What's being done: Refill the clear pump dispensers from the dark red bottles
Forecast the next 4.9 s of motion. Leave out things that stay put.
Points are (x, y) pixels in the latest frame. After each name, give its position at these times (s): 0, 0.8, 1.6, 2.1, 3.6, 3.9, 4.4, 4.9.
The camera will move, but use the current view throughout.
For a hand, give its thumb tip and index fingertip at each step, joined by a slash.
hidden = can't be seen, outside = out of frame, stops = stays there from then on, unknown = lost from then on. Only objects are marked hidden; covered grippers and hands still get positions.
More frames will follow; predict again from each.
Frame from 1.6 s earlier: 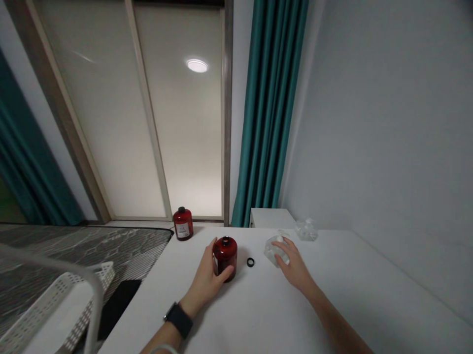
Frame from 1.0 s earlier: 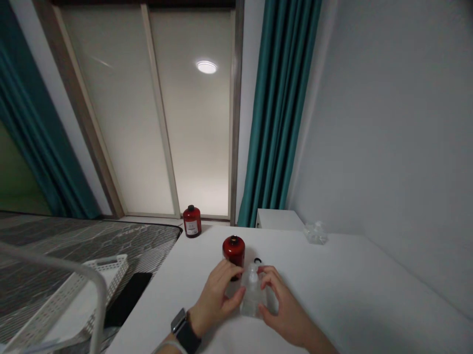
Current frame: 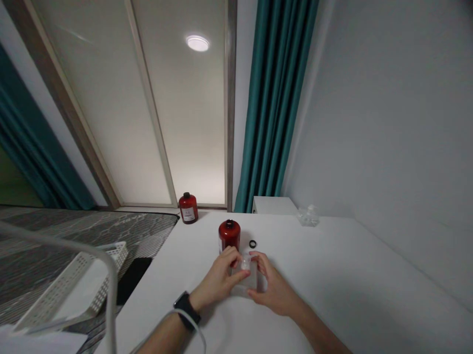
white pump head with tube: (245, 262) (245, 260) (249, 259) (249, 263) (249, 263) (249, 260) (249, 261) (256, 249)
left hand: (250, 269)/(239, 272) (251, 269)/(240, 271) (243, 288)/(243, 264) stops
right hand: (250, 294)/(249, 257) (248, 294)/(249, 250) (250, 275)/(241, 248) (250, 279)/(243, 257) (245, 275)/(241, 247) (249, 273)/(242, 247) (246, 273)/(241, 243) (253, 252)/(255, 232)

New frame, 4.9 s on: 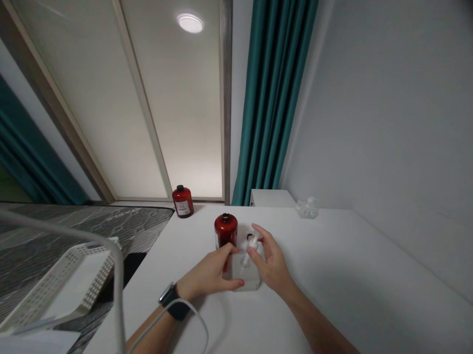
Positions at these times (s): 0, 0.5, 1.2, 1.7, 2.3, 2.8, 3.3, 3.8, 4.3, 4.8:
white pump head with tube: (253, 243) (263, 236) (272, 231) (266, 233) (270, 229) (265, 232) (265, 238) (265, 235) (266, 240) (266, 240)
left hand: (241, 284)/(238, 260) (239, 284)/(238, 261) (239, 283)/(238, 262) (240, 283)/(239, 261) (239, 283)/(238, 261) (239, 283)/(239, 261) (239, 283)/(239, 261) (239, 283)/(238, 261) (235, 274)/(237, 257) (220, 232)/(211, 210)
right hand: (250, 247)/(253, 225) (260, 232)/(265, 220) (272, 224)/(279, 219) (265, 229)/(269, 216) (267, 227)/(276, 223) (263, 234)/(270, 232) (261, 239)/(263, 237) (265, 239)/(261, 232) (272, 229)/(267, 225) (248, 255)/(240, 242)

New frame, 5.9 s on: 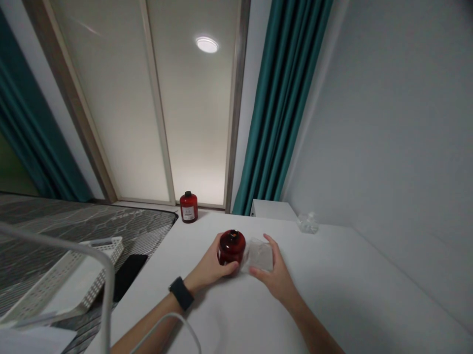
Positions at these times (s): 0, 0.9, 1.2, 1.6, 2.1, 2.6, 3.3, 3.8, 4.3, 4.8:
dark red bottle: (231, 250) (238, 258) (244, 267) (244, 271) (244, 270) (245, 267) (243, 264) stops
clear square dispenser bottle: (259, 257) (269, 261) (278, 278) (277, 285) (276, 281) (276, 272) (273, 266) (271, 262) (269, 260) (269, 258)
left hand: (238, 262)/(232, 234) (244, 276)/(241, 241) (245, 288)/(247, 248) (244, 291)/(249, 253) (246, 291)/(249, 252) (251, 286)/(248, 250) (250, 282)/(244, 247) (250, 281)/(244, 245) stops
right hand: (251, 268)/(262, 236) (263, 270)/(276, 235) (274, 291)/(285, 246) (276, 297)/(282, 250) (272, 292)/(278, 247) (272, 286)/(273, 239) (268, 278)/(265, 233) (266, 274)/(262, 229) (265, 272)/(259, 227) (264, 271)/(258, 226)

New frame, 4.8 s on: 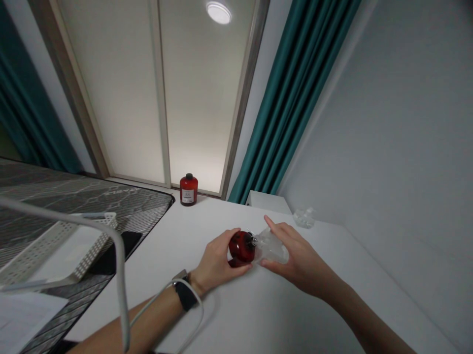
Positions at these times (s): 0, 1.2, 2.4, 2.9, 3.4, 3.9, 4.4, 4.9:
dark red bottle: (242, 249) (240, 247) (238, 245) (236, 244) stops
clear square dispenser bottle: (271, 248) (269, 244) (267, 240) (265, 239) (265, 238) (264, 237) stops
left hand: (247, 264)/(242, 231) (246, 262)/(239, 230) (245, 259)/(236, 228) (244, 258)/(236, 228) (244, 257)/(235, 227) stops
right hand: (263, 260)/(262, 216) (263, 259)/(256, 216) (259, 253)/(252, 211) (258, 251)/(250, 210) (257, 250)/(250, 210) (255, 249)/(249, 209) stops

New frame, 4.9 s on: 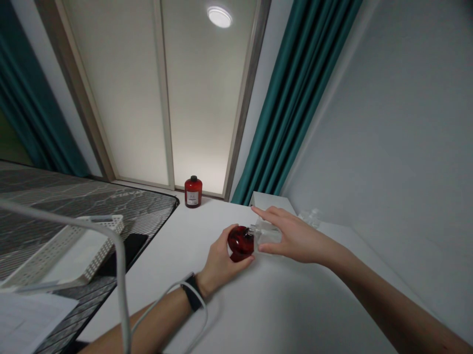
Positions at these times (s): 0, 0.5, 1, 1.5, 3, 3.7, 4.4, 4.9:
right hand: (260, 247)/(251, 208) (259, 246)/(250, 206) (258, 246)/(249, 206) (259, 246)/(247, 206) (257, 247)/(244, 207) (254, 246)/(243, 206) stops

